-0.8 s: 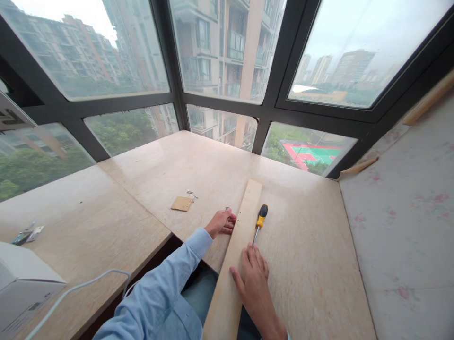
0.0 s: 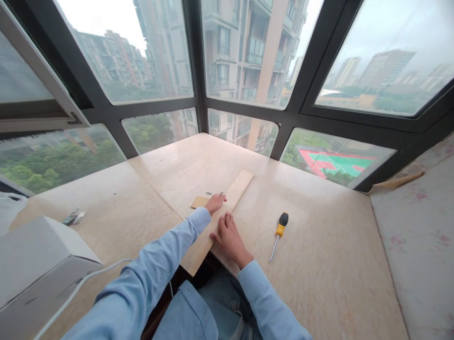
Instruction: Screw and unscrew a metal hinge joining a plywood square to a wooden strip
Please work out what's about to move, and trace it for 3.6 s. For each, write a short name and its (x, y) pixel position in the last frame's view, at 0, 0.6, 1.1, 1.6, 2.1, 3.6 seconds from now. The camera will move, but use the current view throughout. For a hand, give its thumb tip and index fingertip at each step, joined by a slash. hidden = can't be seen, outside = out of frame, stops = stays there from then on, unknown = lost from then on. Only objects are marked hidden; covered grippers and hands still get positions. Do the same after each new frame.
long wooden strip: (221, 215) (220, 203) (208, 203) stops
yellow and black screwdriver: (279, 231) (279, 231) (279, 231) (279, 231) (280, 231) (206, 195)
left hand: (224, 194)/(226, 202) (217, 200)/(218, 205) (200, 198)/(201, 202) (191, 198)/(192, 199) (188, 197)/(188, 196) (188, 203)/(189, 200)
right hand: (213, 234)/(221, 217) (205, 226)/(212, 209) (207, 217)/(212, 205) (284, 222)/(285, 217) (284, 222)/(295, 222) (207, 188)/(210, 183)

